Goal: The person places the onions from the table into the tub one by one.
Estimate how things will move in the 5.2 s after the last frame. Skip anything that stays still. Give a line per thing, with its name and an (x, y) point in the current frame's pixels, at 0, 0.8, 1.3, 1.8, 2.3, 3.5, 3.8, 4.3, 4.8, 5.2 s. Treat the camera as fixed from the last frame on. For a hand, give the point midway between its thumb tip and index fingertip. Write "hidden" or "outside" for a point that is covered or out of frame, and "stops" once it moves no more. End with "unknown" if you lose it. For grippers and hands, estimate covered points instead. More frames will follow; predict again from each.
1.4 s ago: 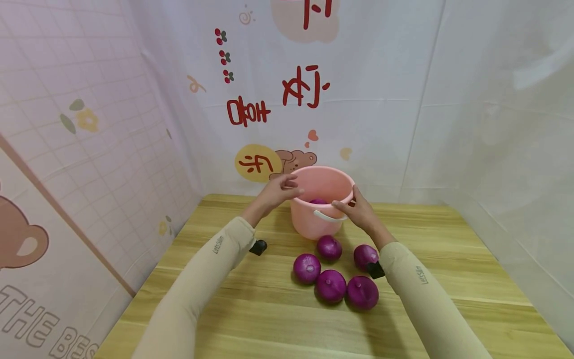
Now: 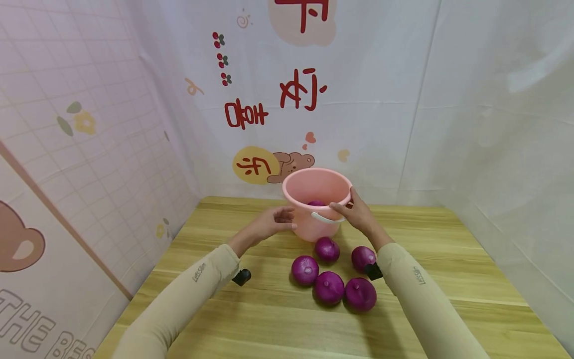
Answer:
purple onion: (305, 270) (305, 270) (305, 270) (305, 270) (306, 270) (304, 266) (302, 260) (300, 247) (300, 234) (301, 225)
left hand: (296, 218) (296, 245) (299, 256) (301, 260) (305, 263) (305, 262) (303, 256) (300, 243) (300, 230) (302, 220)

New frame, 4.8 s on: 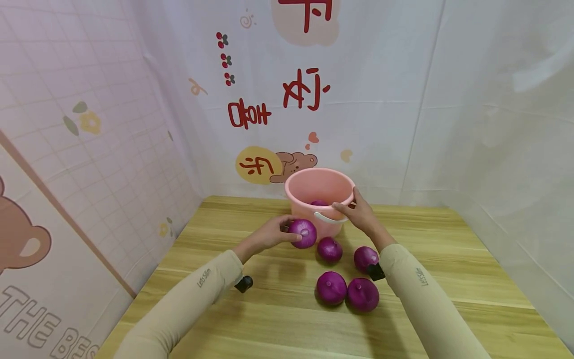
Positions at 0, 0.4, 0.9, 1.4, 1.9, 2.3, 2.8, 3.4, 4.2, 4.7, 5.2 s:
purple onion: (302, 233) (303, 224) (307, 216) (309, 206) (310, 195) (309, 186) (312, 181) (317, 192) hidden hidden hidden
left hand: (303, 229) (305, 220) (306, 211) (308, 203) (309, 190) (308, 181) (311, 176) (311, 177) (309, 175) (310, 180) (309, 184)

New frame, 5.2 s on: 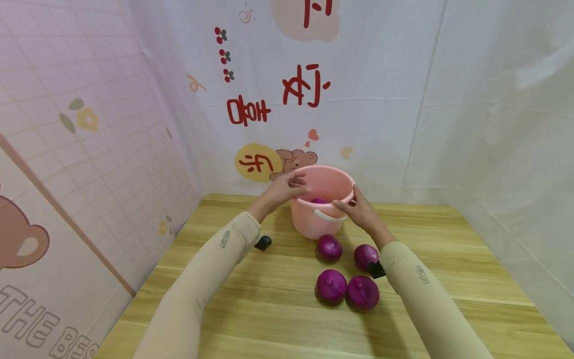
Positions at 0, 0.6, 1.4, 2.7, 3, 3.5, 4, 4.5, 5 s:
left hand: (309, 182) (311, 195) (306, 213) (318, 262) (322, 271) (327, 278) (330, 281) stops

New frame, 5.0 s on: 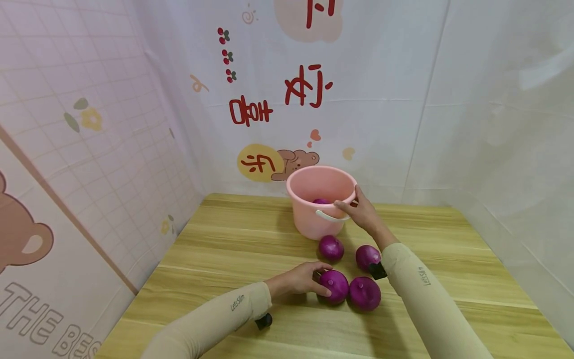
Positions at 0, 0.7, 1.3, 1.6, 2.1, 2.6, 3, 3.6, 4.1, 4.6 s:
purple onion: (334, 287) (333, 285) (330, 279) (327, 268) (321, 251) (316, 236) (315, 226) (318, 211) (317, 197) (318, 187)
left hand: (333, 283) (333, 282) (330, 275) (326, 264) (320, 247) (315, 233) (314, 222) (316, 208) (314, 194) (317, 182)

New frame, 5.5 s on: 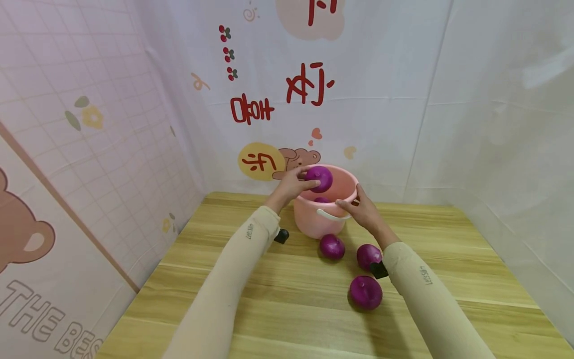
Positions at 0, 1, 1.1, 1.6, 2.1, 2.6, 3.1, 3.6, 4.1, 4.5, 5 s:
purple onion: (318, 179) (322, 199) stops
left hand: (317, 175) (312, 174) (312, 174) (310, 173) (307, 176) (303, 182) (300, 192) (300, 207) (304, 224) (310, 236) (324, 247)

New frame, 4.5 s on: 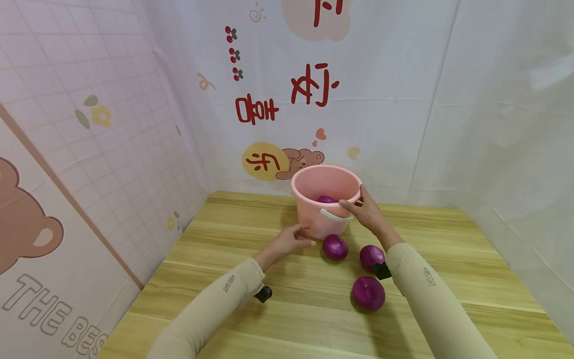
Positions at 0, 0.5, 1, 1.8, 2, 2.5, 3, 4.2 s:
left hand: (314, 236) (327, 248) (334, 246) (341, 247) (340, 247) (337, 249) (333, 248) (326, 240)

